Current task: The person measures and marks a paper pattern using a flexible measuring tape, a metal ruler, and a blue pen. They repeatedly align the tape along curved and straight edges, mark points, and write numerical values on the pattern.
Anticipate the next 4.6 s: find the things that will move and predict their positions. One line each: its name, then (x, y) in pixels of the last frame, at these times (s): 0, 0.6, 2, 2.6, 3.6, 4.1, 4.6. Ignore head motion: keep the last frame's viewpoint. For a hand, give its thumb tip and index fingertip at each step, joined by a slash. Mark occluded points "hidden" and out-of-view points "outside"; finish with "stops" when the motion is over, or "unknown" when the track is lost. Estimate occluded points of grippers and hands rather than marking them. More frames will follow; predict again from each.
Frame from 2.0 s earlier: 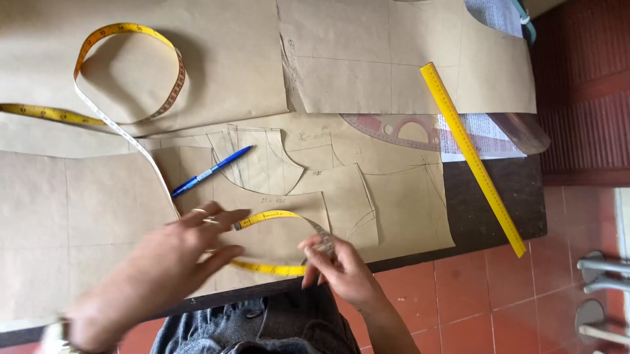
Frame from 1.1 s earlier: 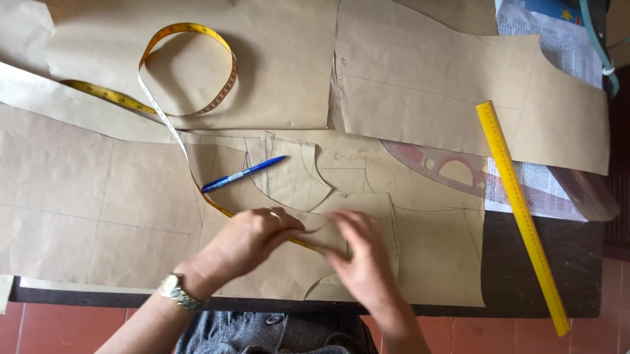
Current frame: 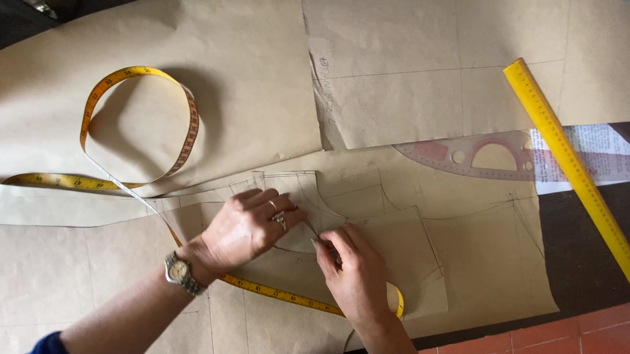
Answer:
yellow and white measuring tape: (169, 228) (170, 232) (220, 262) (220, 260) (221, 259) (220, 258) (219, 253)
left hand: (291, 212)/(305, 213) (281, 210)/(297, 207) (300, 181)/(314, 179) stops
right hand: (318, 240)/(322, 242) (312, 235)/(315, 239) (324, 203)/(325, 211) (324, 201)/(325, 211) (324, 200)/(325, 212) (322, 198)/(323, 204) (326, 198)/(324, 205)

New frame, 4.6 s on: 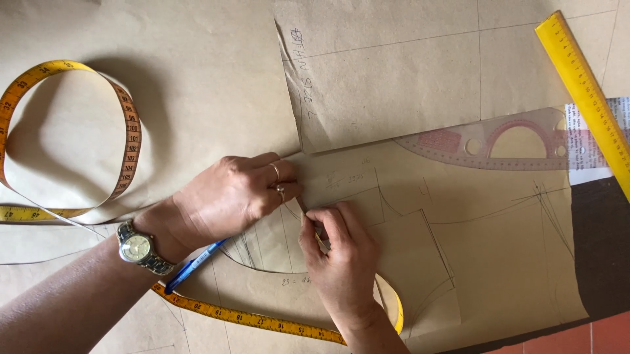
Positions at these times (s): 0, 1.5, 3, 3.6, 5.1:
yellow and white measuring tape: (177, 300) (183, 298) (188, 298) (191, 298) (140, 257)
left hand: (280, 189)/(294, 192) (287, 193)/(294, 191) (302, 200)/(302, 201) (304, 195)/(298, 200) (309, 206)/(310, 218)
right hand: (311, 214)/(309, 223) (314, 212)/(312, 222) (319, 234)/(331, 225) (330, 228)/(327, 232) (333, 228)/(329, 230)

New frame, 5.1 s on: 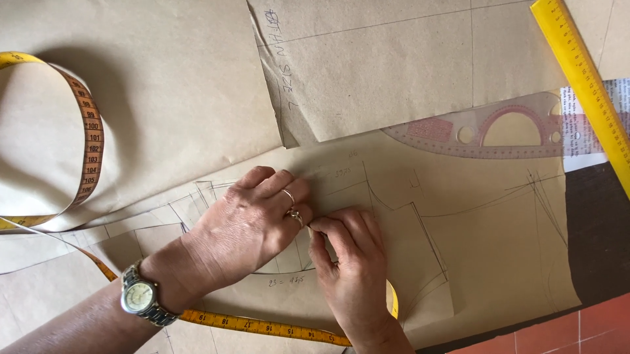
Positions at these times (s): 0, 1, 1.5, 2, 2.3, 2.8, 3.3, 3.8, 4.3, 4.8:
yellow and white measuring tape: (104, 269) (113, 276) (114, 274) (115, 276) (119, 280) (124, 282) stops
left hand: (293, 205)/(294, 217) (298, 210)/(303, 215) (303, 211)/(300, 215) (301, 211)/(302, 215) (311, 217)/(314, 222) (313, 226)/(317, 222) (313, 223)/(323, 219) (311, 225)/(325, 215) (312, 225)/(322, 218) (323, 222)/(325, 218)
right hand: (319, 226)/(314, 229) (334, 230)/(331, 233) (336, 226)/(332, 231) (336, 227)/(333, 232) (336, 227)/(334, 230) (349, 232)/(347, 229) (354, 229)/(351, 232) (358, 226)/(358, 230) (357, 222)/(359, 226) (360, 221)/(355, 224)

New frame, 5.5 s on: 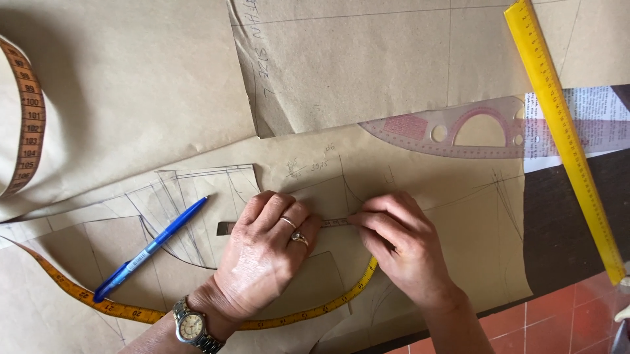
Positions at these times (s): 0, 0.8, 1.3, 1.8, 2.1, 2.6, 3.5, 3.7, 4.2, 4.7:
yellow and white measuring tape: (77, 290) (63, 304) (68, 317) (90, 313) (89, 317) (88, 316) (90, 312) (90, 313) (102, 307) (105, 303)
left hand: (316, 216)/(315, 218) (315, 225)/(305, 229) (314, 233)/(303, 234) (318, 227)/(303, 232) (316, 227)/(302, 234) (319, 227)/(302, 235) (333, 217)/(327, 225) (331, 219)/(327, 226) (334, 214)/(331, 222) (334, 215)/(331, 221)
right hand: (357, 220)/(353, 220) (355, 221)/(353, 224) (348, 226)/(348, 228) (349, 217)/(349, 225) (348, 219)/(348, 229) (348, 218)/(347, 227) (348, 217)/(348, 224) (347, 217)/(347, 224) (385, 210)/(382, 212) (383, 206)/(381, 208)

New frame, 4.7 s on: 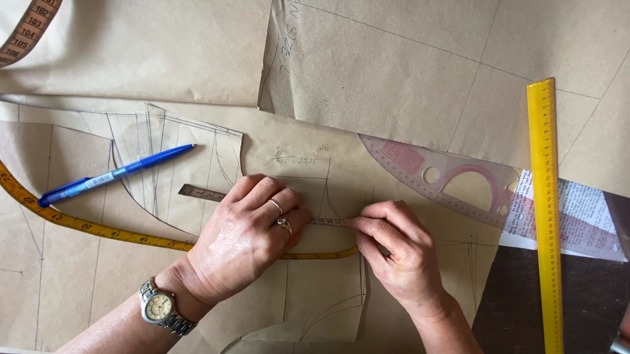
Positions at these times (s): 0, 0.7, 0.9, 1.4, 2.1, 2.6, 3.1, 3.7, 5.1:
yellow and white measuring tape: (33, 204) (37, 203) (37, 202) (49, 210) (88, 197) (94, 197) (97, 195) (100, 195) (32, 202)
left hand: (304, 211)/(298, 217) (305, 212)/(302, 216) (321, 223)/(322, 214) (332, 216)/(328, 224) (335, 214)/(330, 222) (336, 210)/(332, 221) (339, 208)/(332, 222) (338, 209)/(332, 222) (253, 327)/(254, 329)
right hand: (354, 222)/(352, 222) (355, 221)/(352, 223) (355, 221)/(351, 223) (355, 220)/(351, 221) (393, 225)/(384, 226) (395, 225)/(386, 226) (393, 225)/(384, 223) (393, 225)/(381, 224) (164, 177)/(135, 163)

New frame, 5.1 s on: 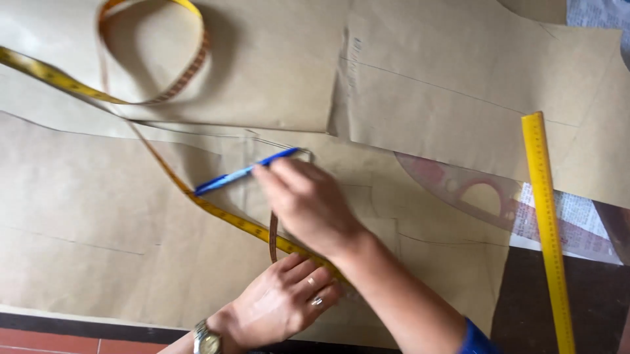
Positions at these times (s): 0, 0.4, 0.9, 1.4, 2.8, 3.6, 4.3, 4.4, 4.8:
yellow and white measuring tape: (189, 193) (165, 181) (161, 177) (166, 182) (161, 178) stops
blue ballpoint pen: (244, 171) (252, 167) (392, 231) (391, 243) (402, 261) stops
left hand: (333, 286)/(331, 290) (225, 288)/(238, 280) (231, 285)/(236, 277) stops
right hand: (269, 178)/(255, 168) (240, 155)/(228, 166) (396, 246)/(392, 224) (379, 238)/(383, 223) (378, 242)/(376, 240) stops

